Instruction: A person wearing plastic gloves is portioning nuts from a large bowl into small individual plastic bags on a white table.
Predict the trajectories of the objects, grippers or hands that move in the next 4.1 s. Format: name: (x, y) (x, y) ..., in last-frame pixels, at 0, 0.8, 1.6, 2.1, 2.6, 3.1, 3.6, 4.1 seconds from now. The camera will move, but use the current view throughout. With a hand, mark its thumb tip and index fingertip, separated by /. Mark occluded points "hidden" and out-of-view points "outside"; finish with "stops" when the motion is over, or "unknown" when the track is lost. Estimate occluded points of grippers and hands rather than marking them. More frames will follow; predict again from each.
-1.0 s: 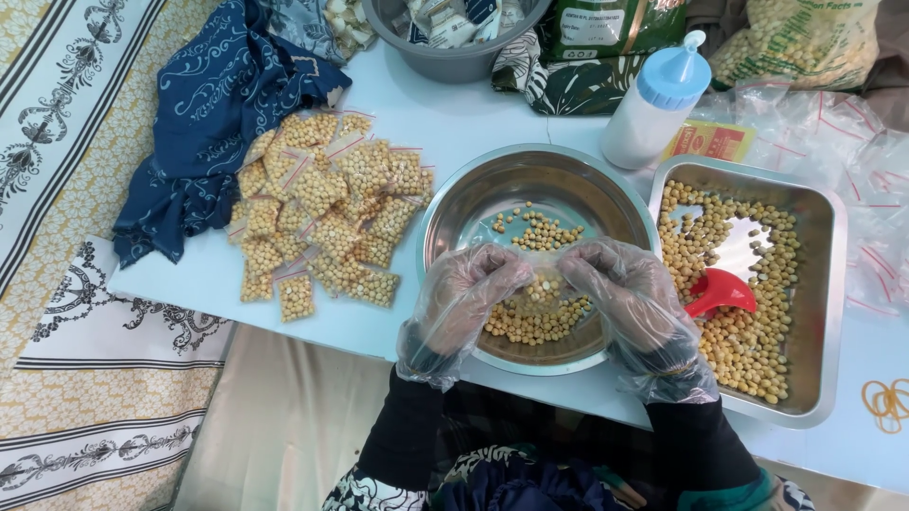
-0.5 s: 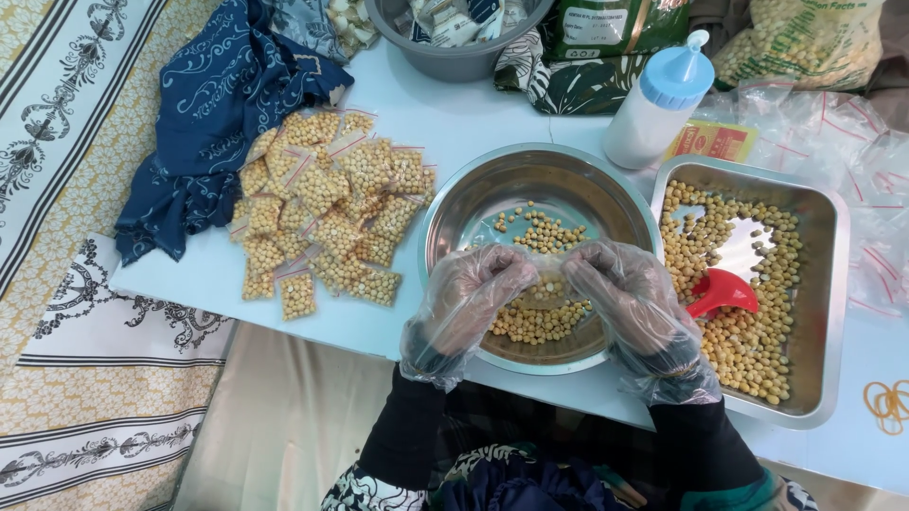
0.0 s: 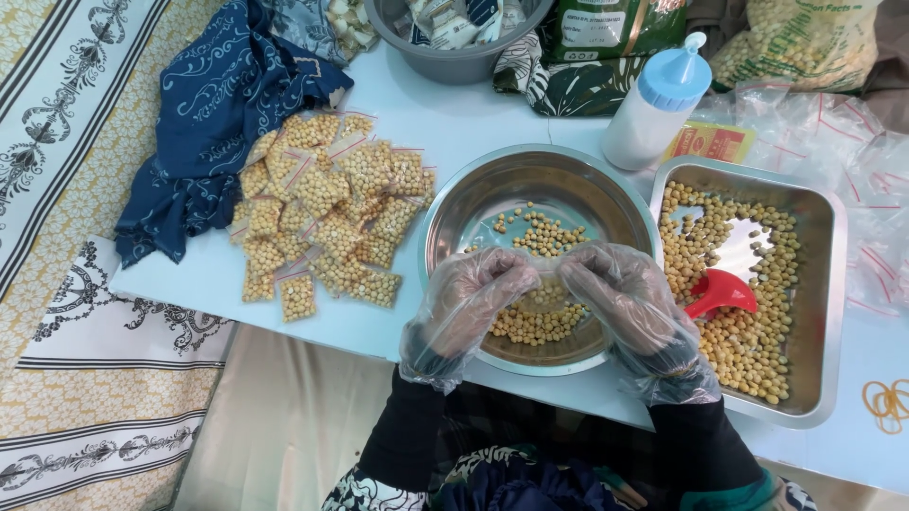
small clear zip bag of nuts: (547, 284) (548, 284) (540, 265) (527, 271) (549, 279) (554, 277) (541, 272) (511, 250)
left hand: (534, 272)/(532, 280) (527, 286)/(536, 280) (537, 278)/(540, 244) (529, 268)/(520, 219) (549, 286)/(536, 226) (559, 307)/(546, 232) (562, 292)/(546, 223) (528, 291)/(507, 208)
right hand: (563, 272)/(560, 274) (555, 280)/(557, 276) (562, 281)/(556, 272) (552, 276)/(543, 258) (563, 276)/(562, 269) (551, 277)/(557, 265) (546, 265)/(542, 245) (502, 257)/(509, 229)

